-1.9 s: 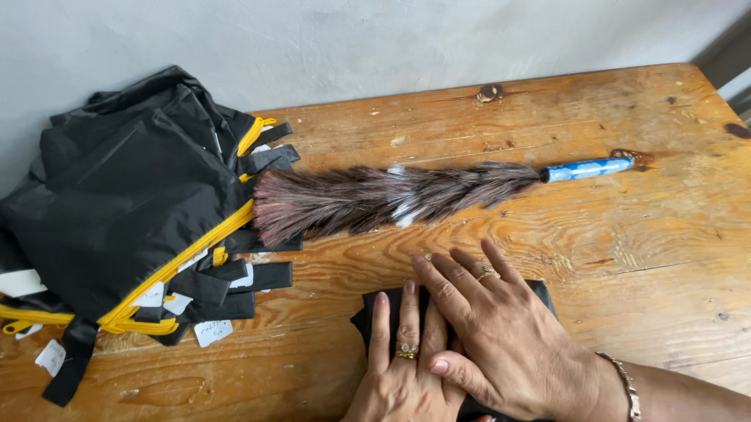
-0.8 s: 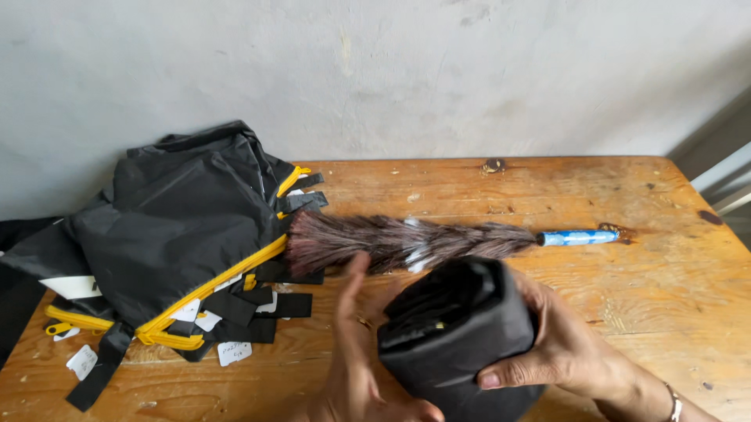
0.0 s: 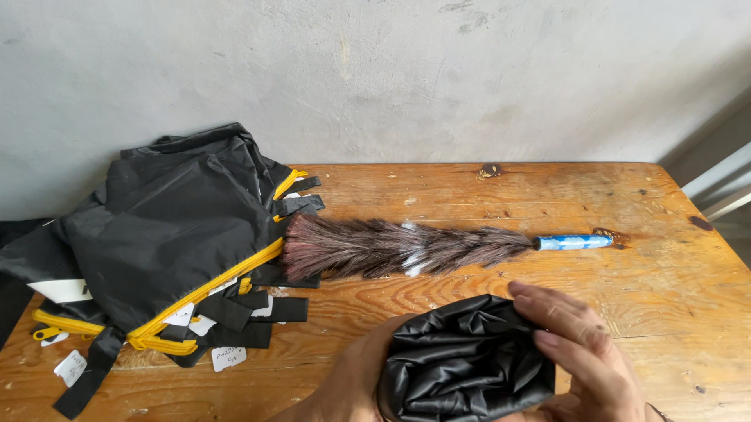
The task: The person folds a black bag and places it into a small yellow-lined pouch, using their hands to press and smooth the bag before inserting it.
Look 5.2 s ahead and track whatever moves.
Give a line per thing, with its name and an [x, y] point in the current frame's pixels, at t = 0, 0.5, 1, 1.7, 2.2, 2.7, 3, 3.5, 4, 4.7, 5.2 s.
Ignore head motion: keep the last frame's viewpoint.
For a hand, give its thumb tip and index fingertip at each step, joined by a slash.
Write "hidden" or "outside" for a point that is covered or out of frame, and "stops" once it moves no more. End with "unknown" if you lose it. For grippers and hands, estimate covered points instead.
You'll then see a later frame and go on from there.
folded black nylon bag: [467, 361] [478, 369] [478, 376] [470, 381] [482, 384] [494, 383] [487, 383] [416, 317] [406, 314] [397, 298] [439, 291]
left hand: outside/[457, 323] outside/[458, 326] [437, 416]/[446, 332] [429, 407]/[440, 349] [422, 404]/[442, 363] [421, 408]/[439, 365] [425, 407]/[440, 366] [395, 322]/[385, 308] [380, 302]/[393, 282] [397, 356]/[358, 309] [435, 384]/[332, 240]
right hand: outside/[547, 341] outside/[546, 380] [516, 381]/[509, 351] [511, 385]/[503, 358] [503, 409]/[496, 407] unknown

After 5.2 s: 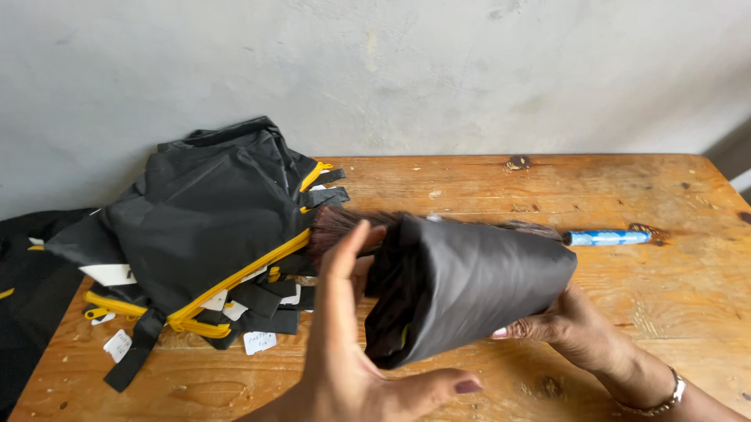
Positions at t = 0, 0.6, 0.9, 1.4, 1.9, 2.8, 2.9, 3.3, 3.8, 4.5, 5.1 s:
folded black nylon bag: [464, 285] [457, 294] [459, 299] [461, 334] [455, 328] [452, 325] [450, 326] [449, 324] [450, 325] [444, 354] [443, 352]
left hand: [463, 375]/[360, 231] [419, 331]/[375, 263] [422, 320]/[375, 261] [418, 308]/[383, 258] [401, 282]/[395, 264] [380, 291]/[396, 295] [386, 290]/[394, 297] [358, 314]/[398, 279] [479, 361]/[431, 281] [469, 373]/[431, 283] [476, 410]/[438, 290]
right hand: [479, 353]/[472, 293] [488, 345]/[489, 290] [510, 296]/[505, 267] [504, 295]/[515, 265] [473, 328]/[464, 273] [465, 324]/[457, 272] [463, 322]/[454, 273] [463, 319]/[457, 270] [455, 337]/[457, 273] [446, 380]/[452, 299] [454, 367]/[446, 293]

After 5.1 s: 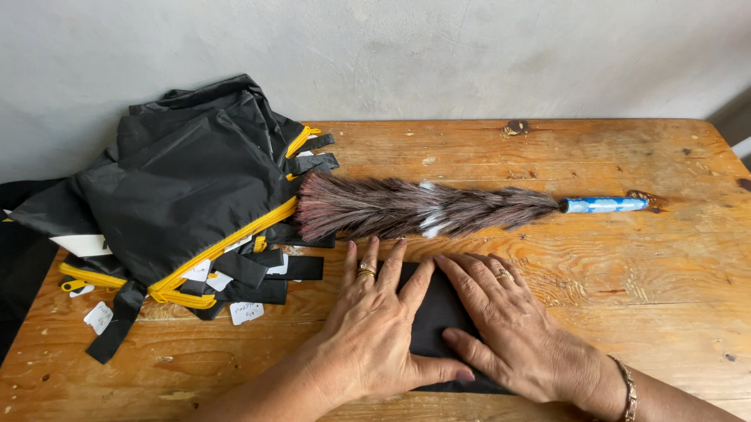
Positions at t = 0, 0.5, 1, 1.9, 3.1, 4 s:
folded black nylon bag: [437, 325] [455, 337] [456, 338] [473, 329] [507, 315] [503, 330]
left hand: [469, 381]/[432, 263] [461, 356]/[451, 283] [487, 396]/[449, 273] [462, 348]/[444, 277] [484, 398]/[442, 264] [473, 402]/[449, 306]
right hand: [448, 339]/[440, 266] [439, 384]/[435, 273] [445, 356]/[444, 268] [436, 381]/[422, 282] [527, 371]/[534, 242] [531, 393]/[516, 295]

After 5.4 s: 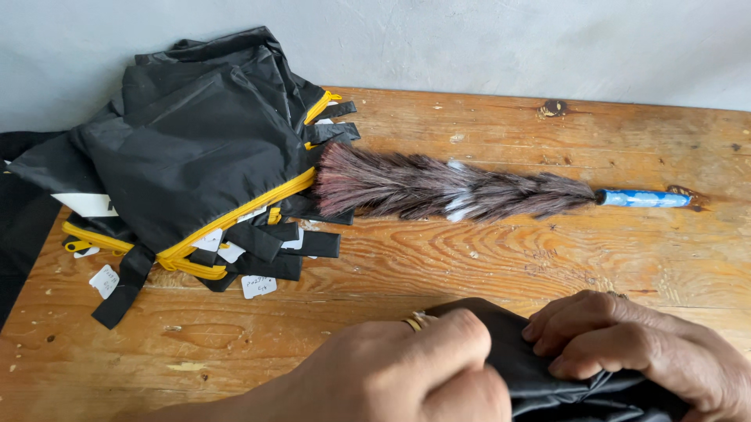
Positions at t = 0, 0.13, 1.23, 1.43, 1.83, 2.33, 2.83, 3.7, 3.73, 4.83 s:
folded black nylon bag: [540, 375] [538, 377] [548, 378] [537, 373] [509, 367] [542, 390] [503, 330] [540, 342] [543, 345] [528, 352]
left hand: [486, 407]/outside [469, 412]/[488, 376] [490, 384]/[500, 376] [450, 381]/[477, 364] [458, 380]/[474, 376] [499, 416]/[494, 391] [444, 391]/[463, 299] [500, 400]/[493, 290] [496, 405]/[493, 295] [498, 386]/[499, 320]
right hand: outside/[563, 385] outside/[569, 381] [600, 385]/[565, 364] outside/[561, 367] outside/[524, 401] [534, 374]/[517, 320] [540, 379]/[519, 290] outside/[555, 282] outside/[556, 290] [596, 417]/[569, 372]

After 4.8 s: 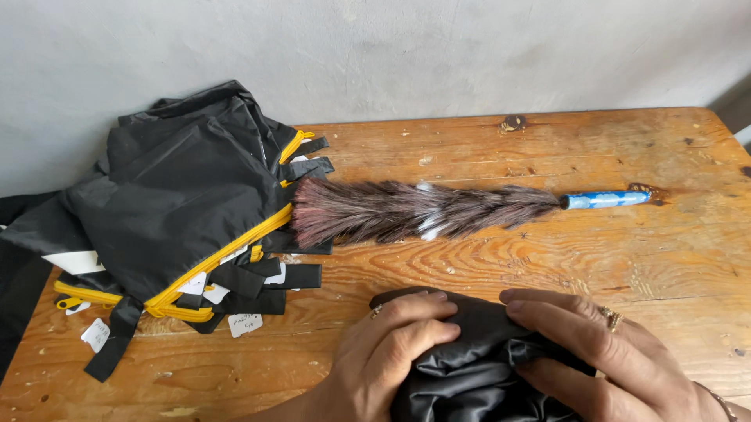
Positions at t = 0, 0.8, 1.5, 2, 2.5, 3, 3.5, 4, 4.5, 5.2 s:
folded black nylon bag: [481, 361] [478, 360] [463, 349] [469, 353] [477, 353] [484, 365] [469, 355] [439, 336] [452, 348] [447, 342]
left hand: [448, 395]/[453, 333] [429, 392]/[444, 337] [457, 400]/[421, 316] [470, 407]/[433, 325] [470, 404]/[435, 324] outside/[446, 336] [455, 384]/[428, 335] [402, 282]/[403, 268] [454, 333]/[416, 261] [476, 385]/[477, 313]
right hand: [549, 416]/[524, 376] outside/[506, 367] [534, 418]/[560, 342] outside/[539, 348] [505, 420]/[565, 347] outside/[519, 340] [520, 418]/[523, 291] [477, 397]/[466, 316] [438, 420]/[440, 302] outside/[434, 302]

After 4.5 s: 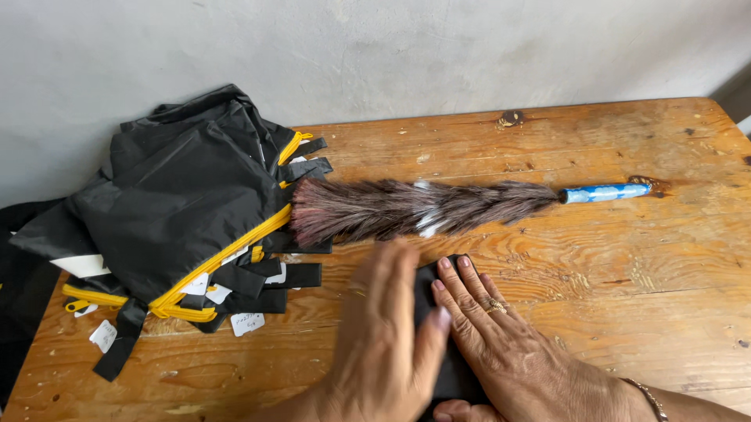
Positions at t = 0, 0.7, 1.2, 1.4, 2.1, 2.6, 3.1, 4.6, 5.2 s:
folded black nylon bag: [448, 340] [444, 334] [455, 320] [465, 303] [459, 312] [456, 312] [458, 313] [499, 339] [503, 352]
black pouch with yellow zipper: [178, 205] [178, 205] [178, 205] [178, 205] [169, 206] [151, 208] [136, 217] [326, 230] [357, 224]
left hand: [449, 325]/[411, 255] [474, 376]/[474, 306] [461, 347]/[470, 309] [444, 363]/[441, 312] [261, 234]/[267, 229] [256, 219]/[246, 238] [223, 208]/[218, 190] [423, 310]/[409, 306] [393, 313]/[393, 310]
right hand: [437, 411]/[437, 295] [451, 420]/[430, 295] [502, 355]/[466, 303] [500, 361]/[471, 301] [512, 342]/[470, 303] [509, 343]/[464, 303] [512, 344]/[467, 301] [527, 406]/[499, 292] [529, 412]/[490, 302]

